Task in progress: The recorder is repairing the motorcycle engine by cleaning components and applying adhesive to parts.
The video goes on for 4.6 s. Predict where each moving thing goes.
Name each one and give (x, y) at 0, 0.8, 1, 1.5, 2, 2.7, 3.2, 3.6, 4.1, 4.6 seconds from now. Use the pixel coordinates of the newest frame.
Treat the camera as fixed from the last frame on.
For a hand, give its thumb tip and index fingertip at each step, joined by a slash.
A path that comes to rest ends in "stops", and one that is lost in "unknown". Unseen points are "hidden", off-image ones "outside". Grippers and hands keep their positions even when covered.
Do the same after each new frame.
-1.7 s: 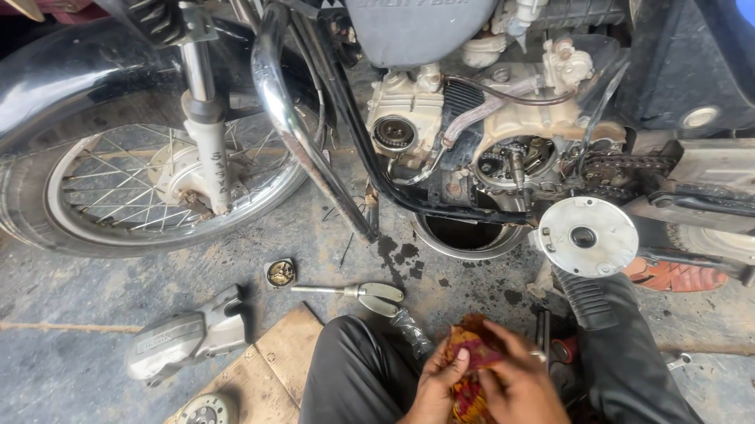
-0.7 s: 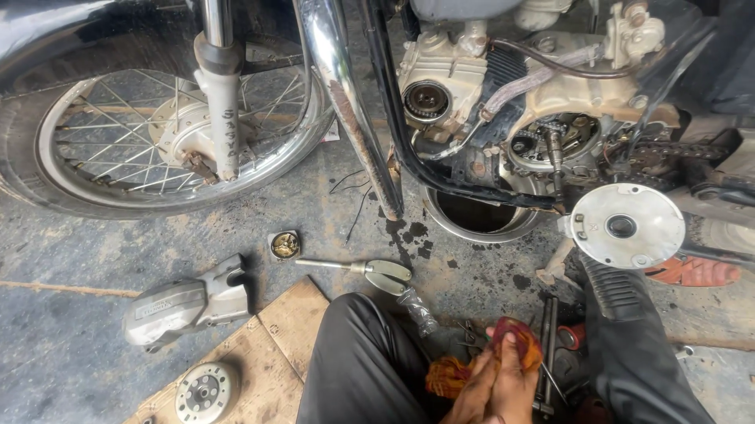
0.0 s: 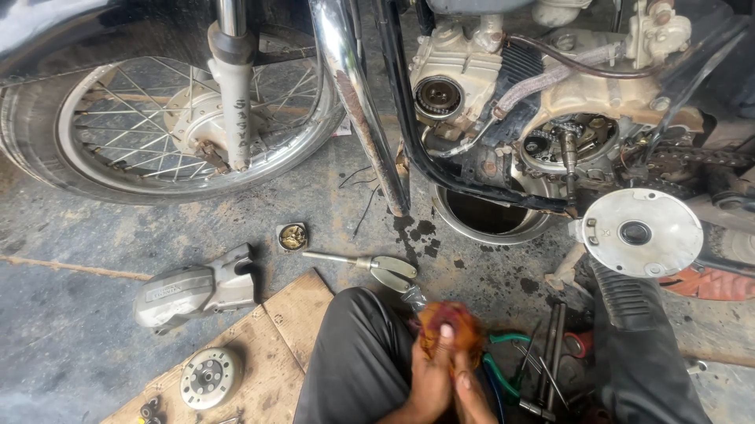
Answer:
orange and red rag: (448, 332) (455, 359) (457, 336) (540, 329) (516, 336) (483, 345) (475, 328) (477, 334) (482, 343) (482, 343)
small white adhesive tube: hidden hidden hidden hidden hidden hidden hidden (78, 368) (435, 389) hidden
left hand: (446, 329)/(456, 321) (441, 322)/(454, 333) (432, 331)/(463, 318) (488, 411)/(505, 344) (473, 372)/(491, 328) (376, 317)/(364, 289) (87, 357)/(63, 304) (108, 355)/(122, 317) (432, 396)/(422, 382) (278, 363)/(274, 359)
right hand: (475, 360)/(458, 331) (480, 358)/(481, 334) (464, 344)/(486, 328) (533, 331)/(529, 326) (468, 345)/(465, 331) (475, 361)/(500, 332) (477, 351)/(486, 327) unknown

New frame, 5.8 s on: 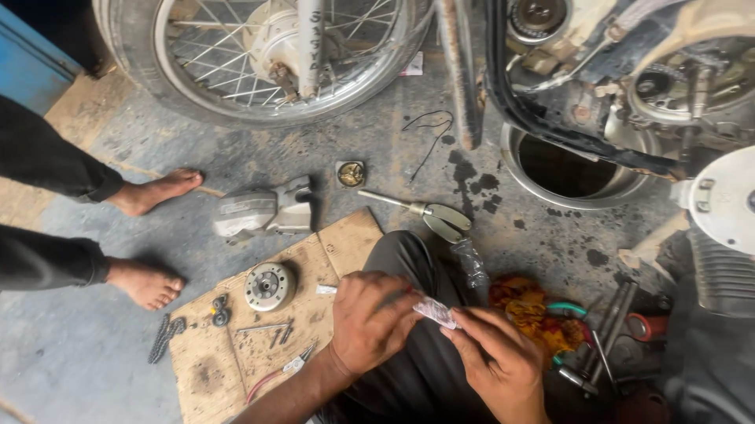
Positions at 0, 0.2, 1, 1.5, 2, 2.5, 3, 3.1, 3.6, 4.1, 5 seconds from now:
red and white adhesive tube: (434, 311) (447, 300) (470, 302) (480, 304) (466, 316) (482, 299) (509, 299) (509, 300) (511, 311) (516, 314) (493, 285)
left hand: (424, 312)/(419, 292) (432, 315)/(426, 286) (474, 326)/(478, 323) (465, 318)/(474, 308) (465, 310)/(464, 320) (481, 319)/(482, 337) (501, 319)/(504, 316) (498, 315)/(498, 315) (507, 323)/(506, 334) (514, 322)/(518, 328) (492, 279)/(490, 282)
right hand: (449, 325)/(457, 305) (465, 326)/(479, 312) (473, 338)/(486, 315) (495, 329)/(507, 318) (471, 338)/(470, 322) (487, 322)/(481, 306) (510, 318)/(504, 306) (505, 322)/(501, 308) (505, 324)/(497, 325) (510, 326)/(500, 331) (575, 326)/(576, 304)

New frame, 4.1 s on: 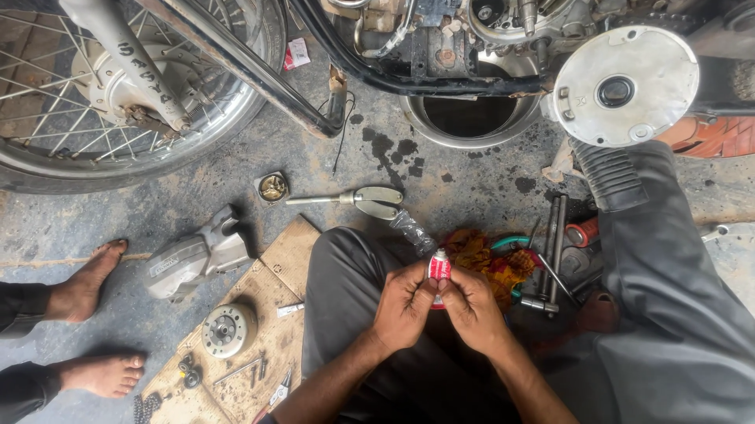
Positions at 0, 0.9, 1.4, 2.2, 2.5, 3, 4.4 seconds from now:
orange and red rag: (486, 264) (486, 264) (486, 263) (539, 317) (551, 297) stops
red and white adhesive tube: (439, 270) (421, 247) (412, 238) (421, 240) stops
green-handled pliers: (517, 245) (509, 237) (514, 244) (591, 289) (512, 272) (445, 270) (439, 268)
left hand: (435, 280)/(444, 282) (418, 242)/(418, 245) (412, 239)/(418, 234) (420, 240)/(424, 234) (416, 240)/(422, 232) (421, 240)/(426, 232) (422, 246)/(428, 238)
right hand: (440, 282)/(436, 289) (515, 249)/(511, 229) (524, 258)/(531, 241) (609, 314)/(630, 295) (523, 294)/(523, 278) (458, 280)/(466, 271) (462, 262)/(455, 274)

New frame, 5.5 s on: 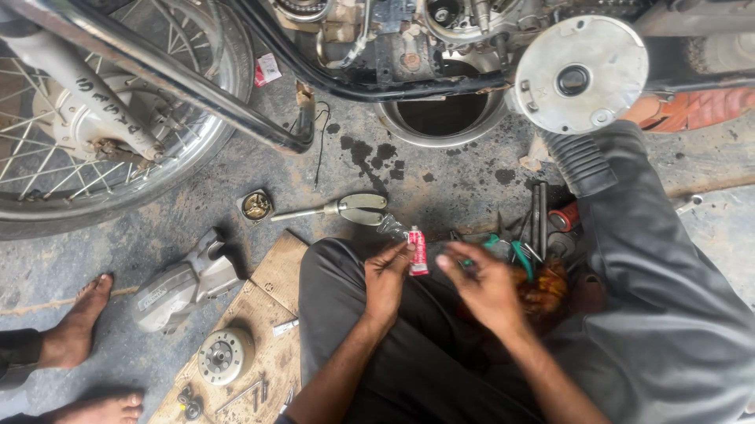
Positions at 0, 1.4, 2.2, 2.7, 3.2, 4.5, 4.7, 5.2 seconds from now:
red and white adhesive tube: (416, 252) (441, 270) (236, 318) stops
small white adhesive tube: (284, 327) (284, 327) (277, 322) (390, 299) (451, 288) stops
left hand: (411, 249)/(417, 243) (427, 271)/(430, 260) (279, 325)/(272, 313) (376, 309)/(375, 302) (446, 296)/(448, 296) (451, 295)/(457, 295) stops
right hand: (448, 259)/(455, 245) (453, 273)/(445, 265) (435, 289)/(432, 275) (410, 307)/(407, 286) (463, 279)/(461, 270) (466, 275)/(465, 261) stops

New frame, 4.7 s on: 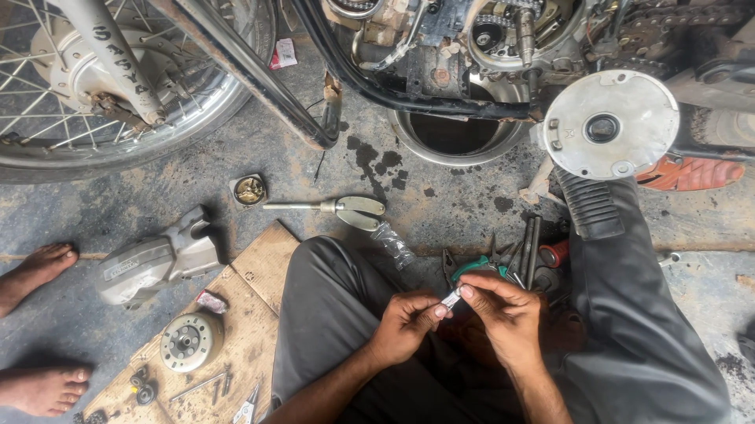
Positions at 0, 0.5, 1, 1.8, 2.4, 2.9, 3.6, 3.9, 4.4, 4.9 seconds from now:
left hand: (444, 309)/(450, 315) (446, 310)/(451, 309) (445, 310)/(451, 311) (440, 305)/(444, 302) (442, 308)/(433, 315) (448, 310)/(441, 312) (452, 304)/(456, 302) (449, 305)/(450, 306) (441, 303)/(446, 308) (435, 302)/(439, 311)
right hand: (467, 293)/(468, 278) (465, 292)/(464, 278) (464, 292)/(461, 277) (442, 307)/(440, 297) (439, 309)/(439, 307) (449, 307)/(449, 292) (449, 304)/(450, 292) (444, 307)/(444, 294) (439, 302)/(441, 292) (437, 300)/(442, 292)

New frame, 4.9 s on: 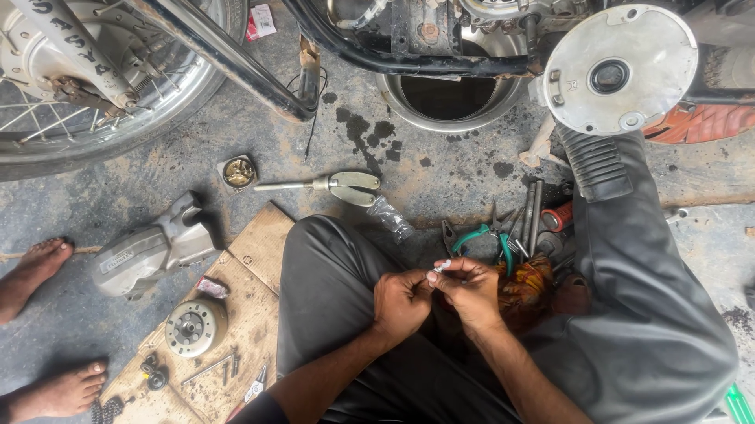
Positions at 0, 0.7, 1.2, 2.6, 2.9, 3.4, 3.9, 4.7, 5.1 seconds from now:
small white adhesive tube: (440, 269) (426, 258) (259, 269) (405, 296) (404, 295) (417, 305) (419, 303) (411, 305) (338, 272)
left hand: (429, 277)/(433, 286) (428, 266)/(433, 262) (267, 273)/(264, 267) (402, 300)/(408, 289) (402, 299)/(405, 290) (413, 311)/(411, 299) (410, 309)/(405, 297) (410, 311)/(404, 300) (338, 280)/(337, 271)
right hand: (431, 275)/(436, 266) (439, 274)/(444, 254) (484, 285)/(463, 222) (430, 299)/(438, 254) (429, 299)/(437, 260) (434, 289)/(433, 257) (435, 298)/(439, 248) (427, 300)/(444, 243) (466, 280)/(462, 235)

